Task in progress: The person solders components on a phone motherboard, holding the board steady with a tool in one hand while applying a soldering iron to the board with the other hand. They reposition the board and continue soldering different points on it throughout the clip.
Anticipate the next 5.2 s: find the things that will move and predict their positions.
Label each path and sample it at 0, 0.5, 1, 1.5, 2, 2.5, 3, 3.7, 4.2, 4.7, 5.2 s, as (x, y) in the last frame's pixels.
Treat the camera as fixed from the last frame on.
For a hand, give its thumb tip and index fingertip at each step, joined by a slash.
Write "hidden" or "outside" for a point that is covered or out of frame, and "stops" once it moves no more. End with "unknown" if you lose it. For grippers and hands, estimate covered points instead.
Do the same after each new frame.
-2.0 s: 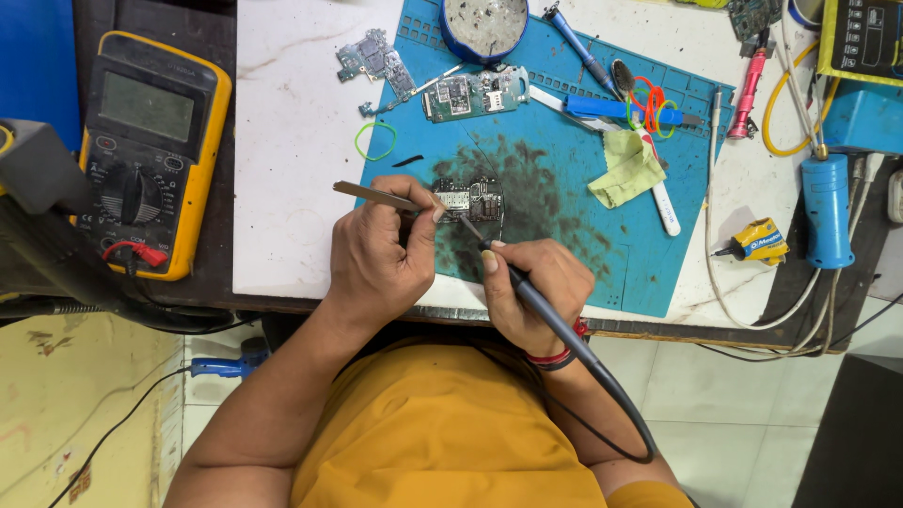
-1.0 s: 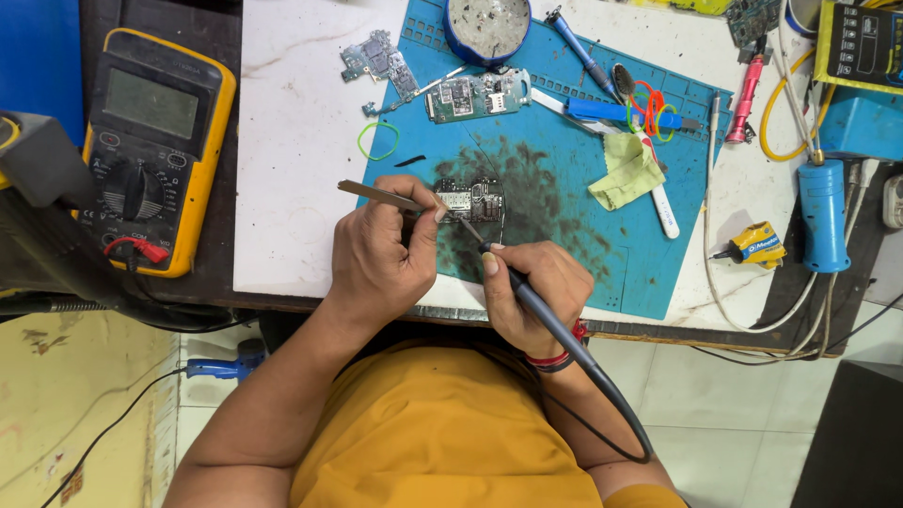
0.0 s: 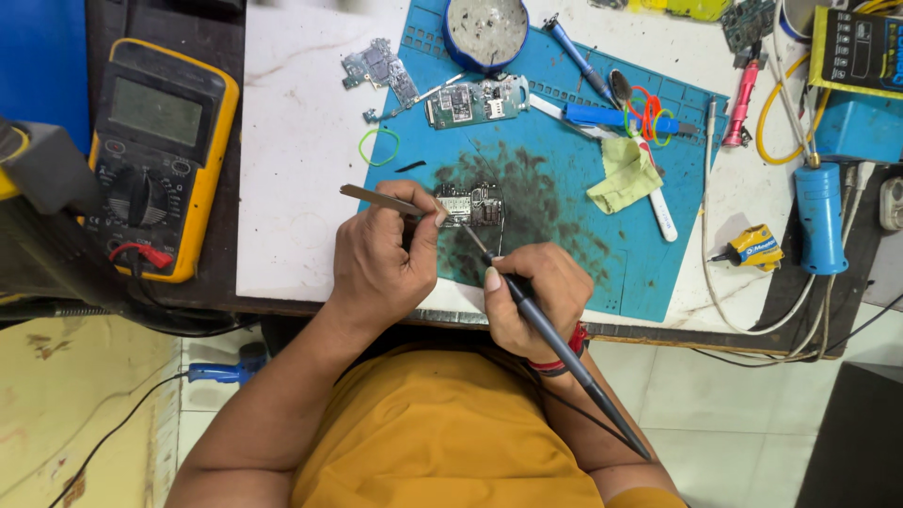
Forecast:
grey-blue soldering iron: (536, 316) (531, 316) (531, 316) (532, 316) (509, 294) (545, 283) (548, 310) stops
right hand: (494, 267)/(503, 264) (488, 266)/(498, 261) (488, 268)/(497, 260) (488, 267)/(498, 261) (482, 248)/(487, 228) (507, 242)/(532, 222) (496, 257)/(505, 257) stops

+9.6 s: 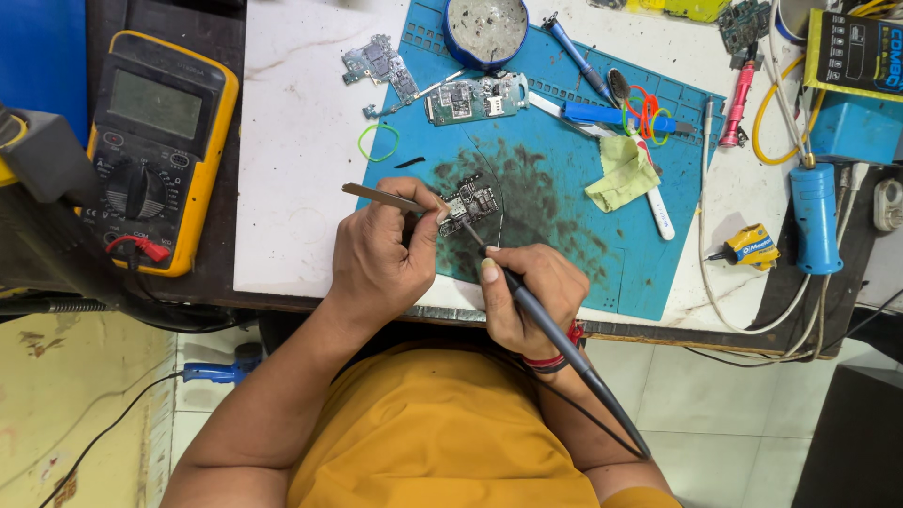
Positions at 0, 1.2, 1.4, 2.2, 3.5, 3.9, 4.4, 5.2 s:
grey-blue soldering iron: (536, 310) (539, 310) (542, 310) (541, 311) (544, 309) (526, 293) (513, 278) (540, 312)
right hand: (489, 258)/(497, 256) (490, 257)/(498, 255) (493, 257)/(501, 255) (489, 258)/(497, 256) (493, 256)/(498, 255) (492, 245)/(495, 220) (488, 237)/(520, 201) (493, 267)/(500, 261)

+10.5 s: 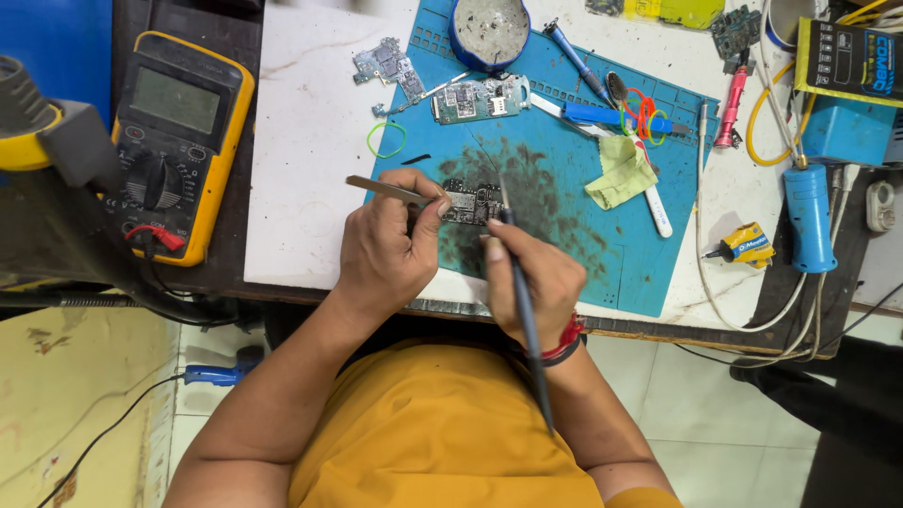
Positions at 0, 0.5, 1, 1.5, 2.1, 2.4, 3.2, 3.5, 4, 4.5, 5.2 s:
grey-blue soldering iron: (522, 294) (525, 276) (557, 302) (553, 301) stops
metal tweezers: (394, 192) (396, 191) (408, 199) (415, 206) (413, 203) stops
left hand: (444, 200)/(430, 193) (446, 201)/(429, 194) (453, 210)/(436, 197) (456, 217)/(444, 204) stops
right hand: (497, 239)/(499, 220) (497, 233)/(523, 207) (516, 260)/(523, 257) (511, 256)/(519, 257) stops

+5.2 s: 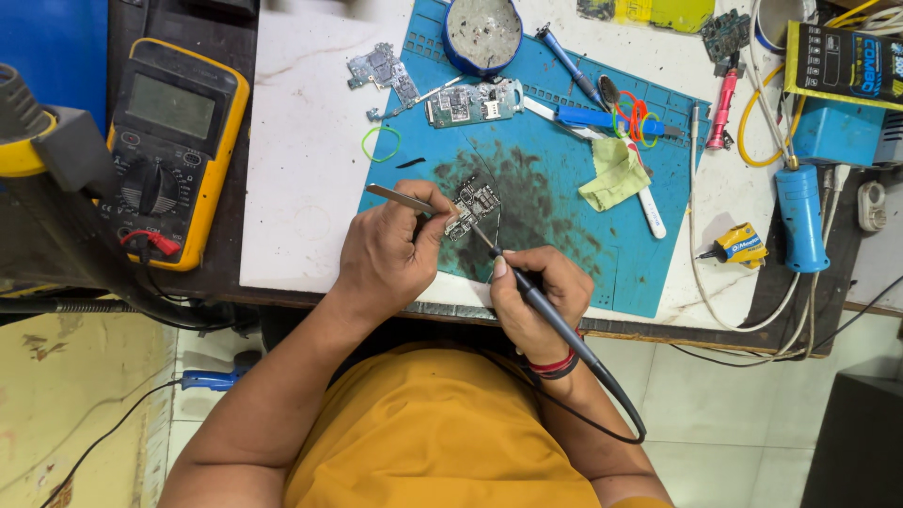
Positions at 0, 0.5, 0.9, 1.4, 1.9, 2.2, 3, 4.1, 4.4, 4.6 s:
grey-blue soldering iron: (543, 305) (511, 263) (492, 263) (535, 289) (541, 301) (537, 297) (537, 296) (535, 297) (538, 300) (501, 293)
right hand: (503, 260)/(511, 259) (504, 242)/(497, 204) (479, 238)/(478, 199) (504, 248)/(524, 229) (493, 259)/(500, 254) (490, 254)/(499, 250) (491, 252)/(499, 248) (489, 252)/(498, 251) (492, 254)/(499, 247) (478, 248)/(485, 230)

